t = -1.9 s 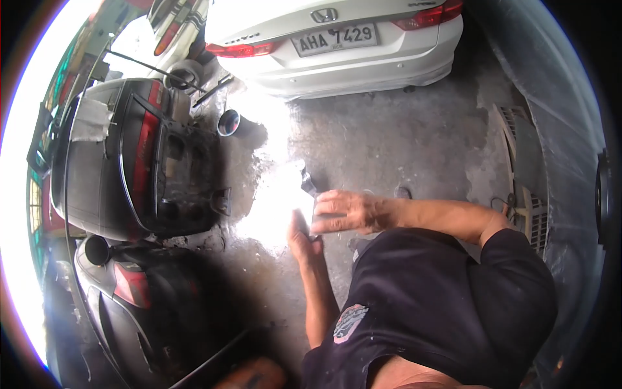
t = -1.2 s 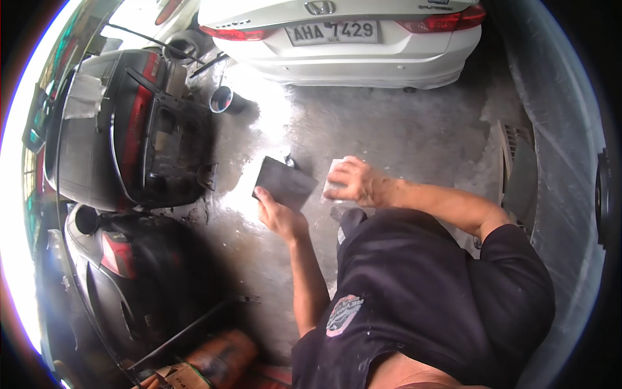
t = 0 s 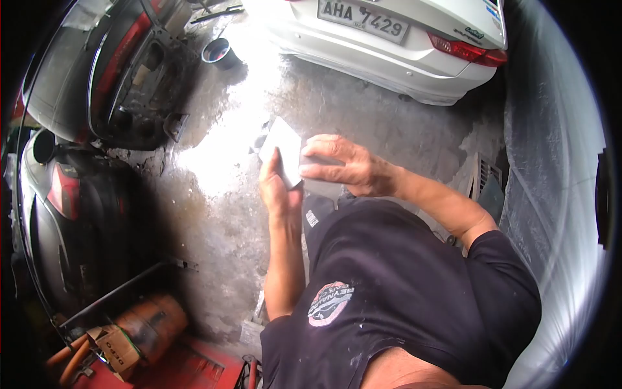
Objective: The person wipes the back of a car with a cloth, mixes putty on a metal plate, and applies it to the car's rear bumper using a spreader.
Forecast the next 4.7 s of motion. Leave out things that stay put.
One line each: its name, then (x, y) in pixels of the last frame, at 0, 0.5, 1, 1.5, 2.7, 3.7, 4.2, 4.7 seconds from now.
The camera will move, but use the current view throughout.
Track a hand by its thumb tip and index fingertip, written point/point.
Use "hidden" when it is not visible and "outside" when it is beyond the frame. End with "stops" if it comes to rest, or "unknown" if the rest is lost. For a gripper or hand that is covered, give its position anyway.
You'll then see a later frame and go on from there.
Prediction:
metal putty mixing plate: (284, 150) (287, 161) (289, 164) (270, 157) (293, 156) (292, 153) (292, 154) (271, 151)
small putty spreader: (308, 159) (331, 157) (325, 157) (319, 157) (320, 148) (329, 147) (322, 141) (323, 151)
left hand: (266, 146)/(271, 137) (275, 153)/(274, 144) (279, 154)/(280, 154) (258, 153)/(259, 143) (283, 147)/(286, 145) (280, 147)/(282, 139) (280, 144)/(284, 142) (260, 147)/(263, 138)
right hand: (334, 169)/(306, 164) (341, 165)/(318, 163) (336, 173)/(316, 169) (340, 172)/(313, 170) (336, 167)/(313, 162) (341, 161)/(320, 155) (337, 159)/(316, 152) (350, 154)/(321, 152)

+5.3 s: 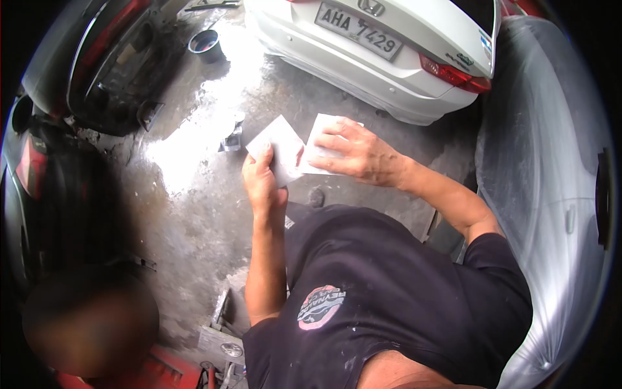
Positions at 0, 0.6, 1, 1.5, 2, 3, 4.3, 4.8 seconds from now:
metal putty mixing plate: (279, 149) (276, 148) (263, 136) (286, 130) (268, 134) (275, 124) (280, 132) (300, 143)
small putty spreader: (323, 145) (306, 141) (313, 130) (312, 113) (313, 136) (326, 125) (318, 137) (319, 117)
left hand: (266, 141)/(270, 134) (265, 136)/(269, 134) (249, 128)/(253, 122) (263, 121)/(277, 125) (245, 130)/(258, 122) (252, 115)/(266, 110) (259, 122)/(269, 116) (279, 120)/(292, 123)
right hand: (336, 155)/(312, 148) (324, 162)/(302, 155) (338, 146)/(312, 141) (330, 128)/(308, 119) (341, 151)/(316, 144) (344, 154)/(325, 139) (343, 151)/(319, 145) (333, 133)/(311, 125)

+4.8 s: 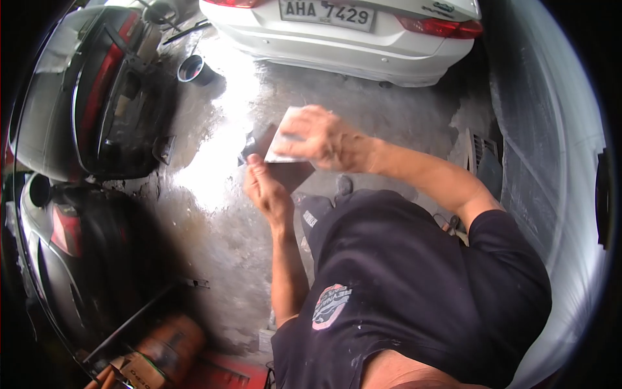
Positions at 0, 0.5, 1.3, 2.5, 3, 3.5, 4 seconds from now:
metal putty mixing plate: (278, 165) (255, 164) (266, 160) (263, 147) (286, 154) (268, 143) (283, 132)
small putty spreader: (287, 136) (294, 160) (317, 158) (304, 141) (303, 127) (309, 139) (298, 112)
left hand: (249, 153)/(266, 148) (228, 163)/(241, 154) (230, 163)/(252, 169) (237, 147)/(253, 140) (253, 143)/(266, 135) (243, 140)/(258, 131) (254, 124)/(274, 128)
right hand: (306, 146)/(280, 147) (323, 172)/(293, 173) (329, 166)/(305, 167) (331, 154)/(303, 151) (316, 145)/(294, 139) (334, 152)/(309, 151) (314, 125)/(293, 116)

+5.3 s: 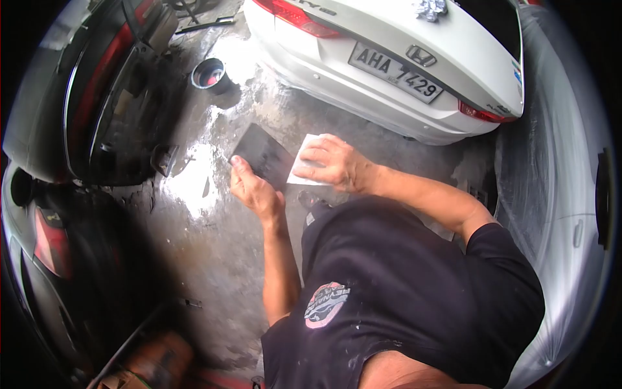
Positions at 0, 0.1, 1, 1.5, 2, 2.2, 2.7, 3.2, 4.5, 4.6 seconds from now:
metal putty mixing plate: (262, 156) (245, 152) (257, 108) (263, 101) (277, 83) (245, 85) (210, 111) (180, 127) (165, 68) (177, 63)
small putty spreader: (307, 161) (306, 157) (289, 101) (302, 69) (278, 58) (274, 79) (219, 84) (195, 112) (208, 42) (197, 33)
left hand: (232, 155)/(253, 155) (216, 156)/(234, 145) (231, 112)/(246, 100) (240, 109)/(246, 96) (250, 80)/(258, 78) (220, 91)/(238, 90) (198, 112)/(204, 103) (162, 138)/(175, 127) (146, 78)/(159, 74) (158, 71)/(170, 69)
right hand: (322, 172)/(300, 167) (321, 164)/(297, 160) (305, 111)/(285, 112) (327, 70)/(305, 67) (300, 62)/(279, 62) (291, 85)/(269, 86) (238, 92)/(211, 97) (212, 115)/(189, 120) (226, 39)/(204, 44) (219, 28)/(197, 29)

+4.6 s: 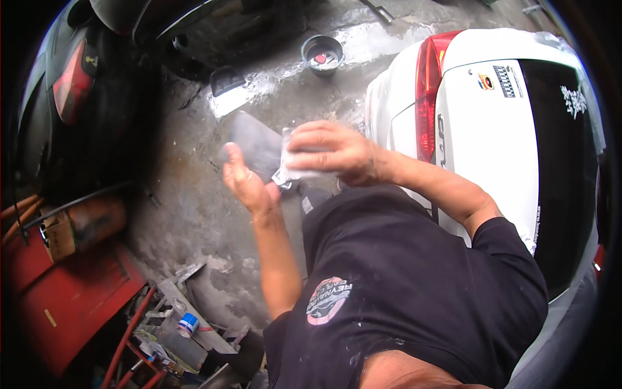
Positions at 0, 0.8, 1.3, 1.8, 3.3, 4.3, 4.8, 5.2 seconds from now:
metal putty mixing plate: (256, 145) (209, 137) (217, 143) (240, 131) (255, 139) (263, 138) (254, 129) (251, 131)
small putty spreader: (295, 155) (270, 146) (270, 137) (282, 135) (276, 132) (280, 133) (287, 120) (305, 138)
left hand: (227, 143)/(245, 141) (180, 138)/(200, 141) (193, 138)/(207, 128) (204, 130)/(224, 119) (233, 134)/(244, 124) (243, 132)/(252, 125) (239, 124)/(246, 114) (238, 128)/(241, 123)
right hand: (323, 166)/(294, 162) (286, 155)/(261, 150) (296, 139)/(264, 129) (295, 146)/(272, 143) (300, 145)/(263, 143) (299, 147)/(267, 140) (305, 138)/(277, 134) (325, 138)/(303, 132)

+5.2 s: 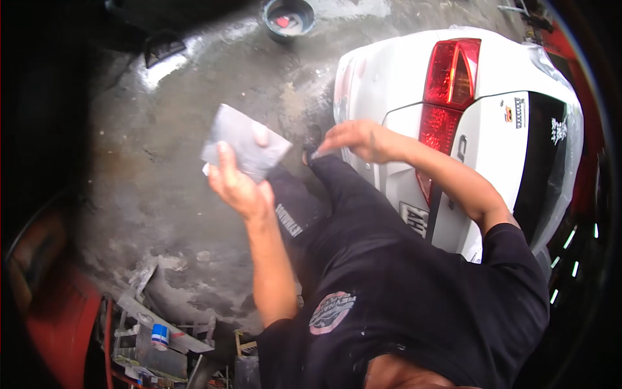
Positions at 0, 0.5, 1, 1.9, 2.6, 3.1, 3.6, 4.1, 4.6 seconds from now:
metal putty mixing plate: (246, 143) (266, 124) (298, 132) (300, 128) (298, 127) stops
small putty spreader: (324, 151) (348, 67) (357, 71) (356, 72) (365, 69) (356, 75) (358, 74) (355, 65) (355, 67)
left hand: (224, 140)/(227, 128) (254, 120)/(258, 116) (291, 128)/(295, 125) (293, 123)/(296, 122) stops
right hand: (351, 153)/(322, 142) (359, 66)/(344, 67) (362, 71)/(353, 77) (358, 74)/(352, 80) (368, 66)/(363, 73) (364, 78)/(351, 83) (365, 77)/(355, 83) (360, 65)/(354, 72) (359, 69)/(352, 72)

